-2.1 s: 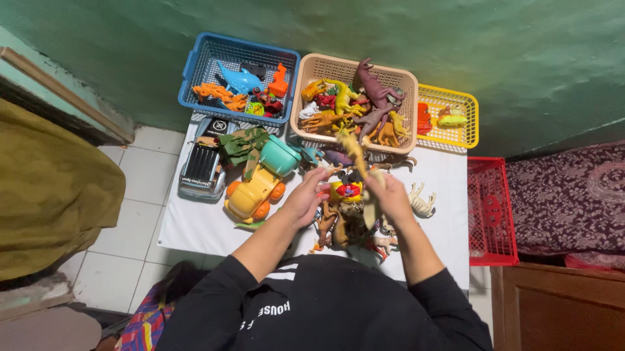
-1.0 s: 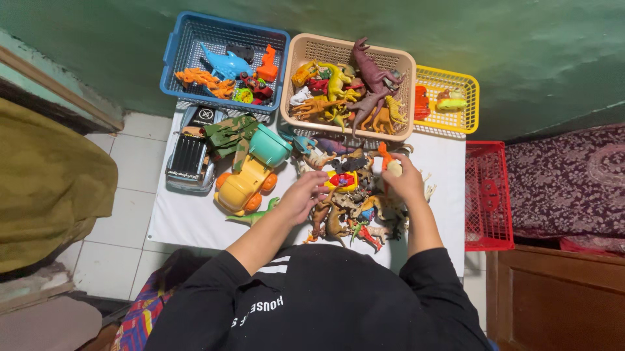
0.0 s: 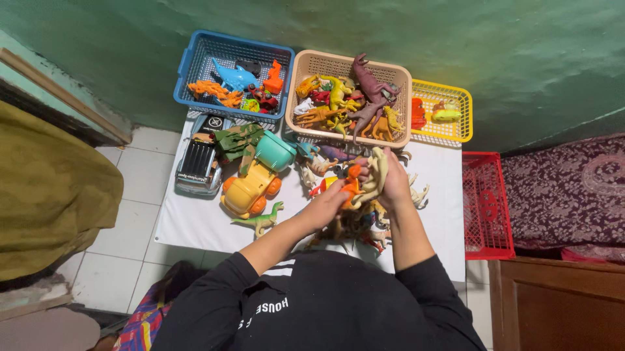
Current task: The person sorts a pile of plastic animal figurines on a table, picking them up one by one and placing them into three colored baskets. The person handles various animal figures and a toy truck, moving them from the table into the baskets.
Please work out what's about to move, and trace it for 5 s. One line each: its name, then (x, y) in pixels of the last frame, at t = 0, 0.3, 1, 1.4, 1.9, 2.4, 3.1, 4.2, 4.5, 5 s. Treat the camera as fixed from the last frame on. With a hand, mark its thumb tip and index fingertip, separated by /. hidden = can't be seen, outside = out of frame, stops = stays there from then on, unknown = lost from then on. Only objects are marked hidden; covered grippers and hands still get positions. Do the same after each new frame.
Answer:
orange dinosaur figure: (352, 185) (328, 176) (314, 165) (333, 175) (339, 193) (329, 176) (320, 169) (346, 202) (351, 186) (349, 194)
beige wiping cloth: (374, 175) (341, 186) (345, 195) (357, 179) (348, 164) (363, 180) (338, 190) (340, 173) (381, 160) (375, 152)
left hand: (346, 194)/(350, 185) (318, 169)/(337, 176) (304, 156)/(322, 158) (324, 173)/(336, 173) (332, 181)/(340, 178) (319, 169)/(335, 163) (315, 166)/(327, 163) (340, 198)/(349, 189) (340, 186)/(346, 177) (344, 195)/(350, 181)
right hand: (383, 147)/(369, 150) (339, 185)/(336, 167) (345, 189)/(351, 173) (347, 181)/(357, 170) (347, 168)/(348, 157) (367, 169)/(366, 159) (342, 202)/(344, 187) (352, 184)/(343, 169) (390, 158)/(384, 143) (370, 162)/(371, 138)

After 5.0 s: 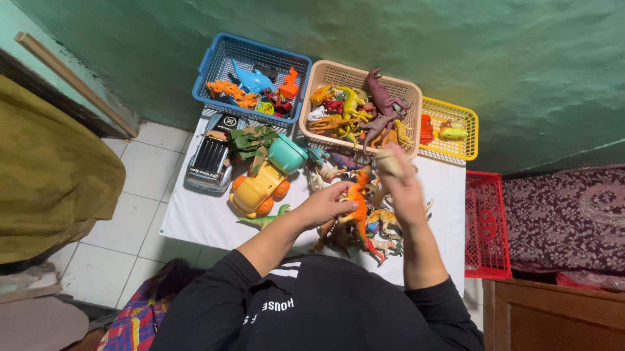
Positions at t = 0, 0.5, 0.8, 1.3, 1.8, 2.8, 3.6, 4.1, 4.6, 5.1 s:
orange dinosaur figure: (357, 204) (338, 181) (340, 182) (352, 190) (351, 201) (353, 195) (355, 187) (349, 185) (351, 193) (339, 188)
beige wiping cloth: (389, 164) (353, 215) (387, 190) (374, 178) (367, 207) (367, 196) (365, 206) (353, 222) (382, 230) (382, 202)
left hand: (354, 204)/(360, 191) (336, 181)/(340, 171) (343, 190)/(346, 175) (353, 213)/(355, 192) (351, 229)/(364, 205) (356, 204)/(357, 199) (353, 188)/(351, 192) (343, 178)/(351, 179) (351, 181)/(359, 187) (335, 171)/(346, 173)
right hand: (382, 173)/(385, 151) (358, 226)/(348, 208) (393, 200)/(389, 186) (374, 175)/(370, 167) (364, 214)/(359, 205) (367, 203)/(364, 197) (351, 216)/(355, 207) (353, 208)/(355, 194) (384, 204)/(379, 200) (390, 187)/(389, 173)

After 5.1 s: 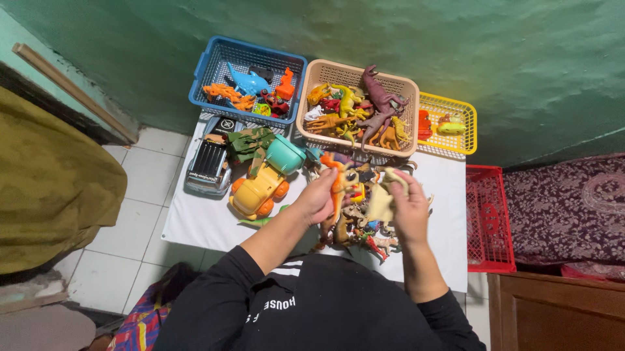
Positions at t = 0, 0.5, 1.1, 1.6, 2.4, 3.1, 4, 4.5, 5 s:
orange dinosaur figure: (338, 186) (325, 174) (355, 119) hidden hidden hidden hidden hidden hidden
beige wiping cloth: (381, 200) (353, 225) (364, 164) (375, 204) (377, 200) hidden hidden hidden hidden
blue dinosaur figure: (314, 155) (314, 155) (314, 155) (314, 155) (314, 155) (321, 155) (323, 166) (309, 179) (309, 179)
pinkish-purple long-necked dinosaur figure: (341, 158) (341, 158) (341, 158) (341, 158) (341, 158) (340, 160) (364, 170) (368, 175) (342, 185)
small dark gray animal figure: (366, 175) (366, 175) (363, 177) (361, 177) (297, 143) (262, 73) stops
left hand: (334, 169)/(345, 172) (326, 169)/(322, 161) (326, 183)/(327, 178) (321, 187)/(325, 183) (291, 143)/(289, 134) (318, 158)/(318, 148) (318, 177)/(317, 173) (323, 174)/(327, 167) (347, 195)/(350, 177)
right hand: (388, 185)/(388, 171) (346, 209)/(355, 210) (370, 144)/(368, 144) (370, 184)/(367, 174) (367, 193)/(370, 179) (355, 172)/(350, 155) (374, 180)/(375, 173) (372, 191)/(372, 189) (344, 208)/(341, 202)

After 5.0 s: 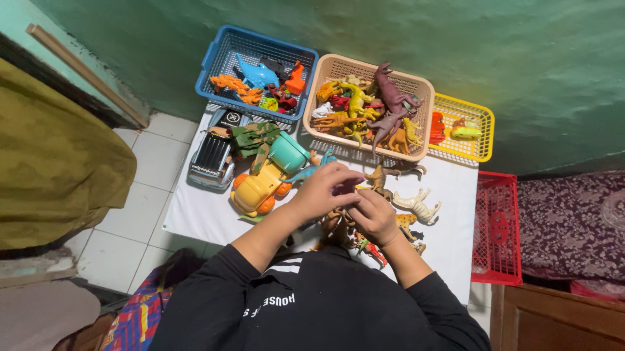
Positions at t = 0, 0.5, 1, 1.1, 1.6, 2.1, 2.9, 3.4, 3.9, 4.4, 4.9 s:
beige wiping cloth: hidden hidden hidden hidden (392, 204) (389, 199) (385, 197) (379, 204) (393, 197) (393, 193) (389, 189)
blue dinosaur figure: (311, 171) (311, 171) (311, 171) (311, 171) (344, 163) (376, 210) (369, 208) (362, 205) stops
pinkish-purple long-necked dinosaur figure: (350, 185) (268, 93) (269, 84) stops
left hand: (354, 196)/(358, 177) (262, 103)/(256, 100) (282, 107)/(265, 82) (315, 139)/(313, 121) (324, 175)/(320, 166) (366, 219)/(369, 211) (359, 221)/(364, 210) (358, 221)/(355, 203) (355, 220)/(354, 196) (349, 217)/(349, 193) (350, 218)/(353, 191)
right hand: (349, 208)/(347, 202) (375, 191)/(377, 183) (385, 196)/(388, 190) (380, 199)/(384, 193) (383, 202)/(396, 190) (384, 187)/(380, 167) (384, 192)/(382, 183) (370, 197)/(374, 193) (394, 193)/(399, 186) (382, 191)/(387, 179) (361, 209)/(362, 190)

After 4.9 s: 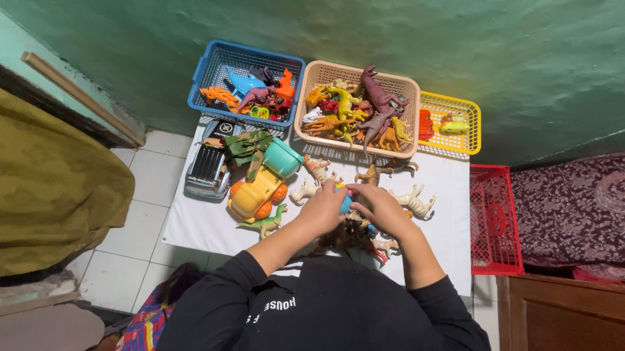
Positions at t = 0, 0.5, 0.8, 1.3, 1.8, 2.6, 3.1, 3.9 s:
beige wiping cloth: (379, 188) (373, 183) (380, 183) (370, 179) (360, 176) (344, 178) (343, 216) (361, 167)
blue dinosaur figure: (345, 203) (352, 204) (354, 205) (337, 171) (344, 193) (338, 190) (329, 186) (336, 181)
left hand: (344, 220)/(344, 193) (348, 223)/(348, 201) (351, 226)/(350, 204) (324, 173)/(337, 177) (334, 179)/(349, 190) (330, 174)/(343, 175) (325, 169)/(332, 173) (324, 169)/(336, 170)
right hand: (353, 210)/(352, 191) (370, 186)/(374, 169) (390, 171)/(386, 162) (335, 216)/(329, 194) (360, 176)/(355, 178) (340, 187)/(338, 167) (348, 205)/(340, 192) (360, 183)/(356, 165)

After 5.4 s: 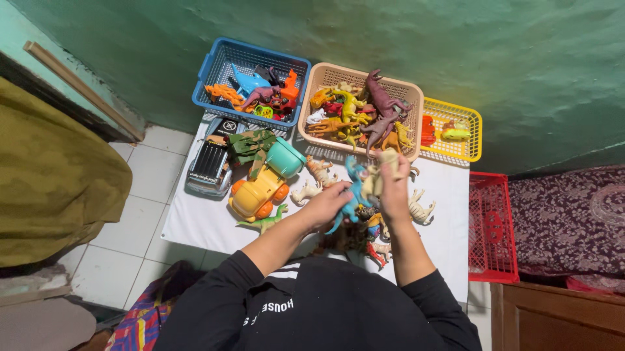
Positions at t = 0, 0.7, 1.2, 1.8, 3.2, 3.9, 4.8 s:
beige wiping cloth: (382, 168) (364, 195) (377, 201) (374, 183) hidden (370, 202) (353, 201)
blue dinosaur figure: (353, 195) (346, 186) (345, 190) (344, 198) (341, 204) (343, 192) (344, 174)
left hand: (350, 195)/(357, 193) (340, 180)/(350, 182) (340, 180)/(349, 184) (338, 188)/(347, 192) (345, 192)/(353, 198) (338, 183)/(346, 185) (337, 177)/(342, 174)
right hand: (381, 165)/(380, 156) (362, 200)/(364, 189) (375, 201)/(371, 191) (367, 193)/(374, 171) (354, 206)/(351, 197) (370, 204)/(381, 184) (353, 211)/(360, 192)

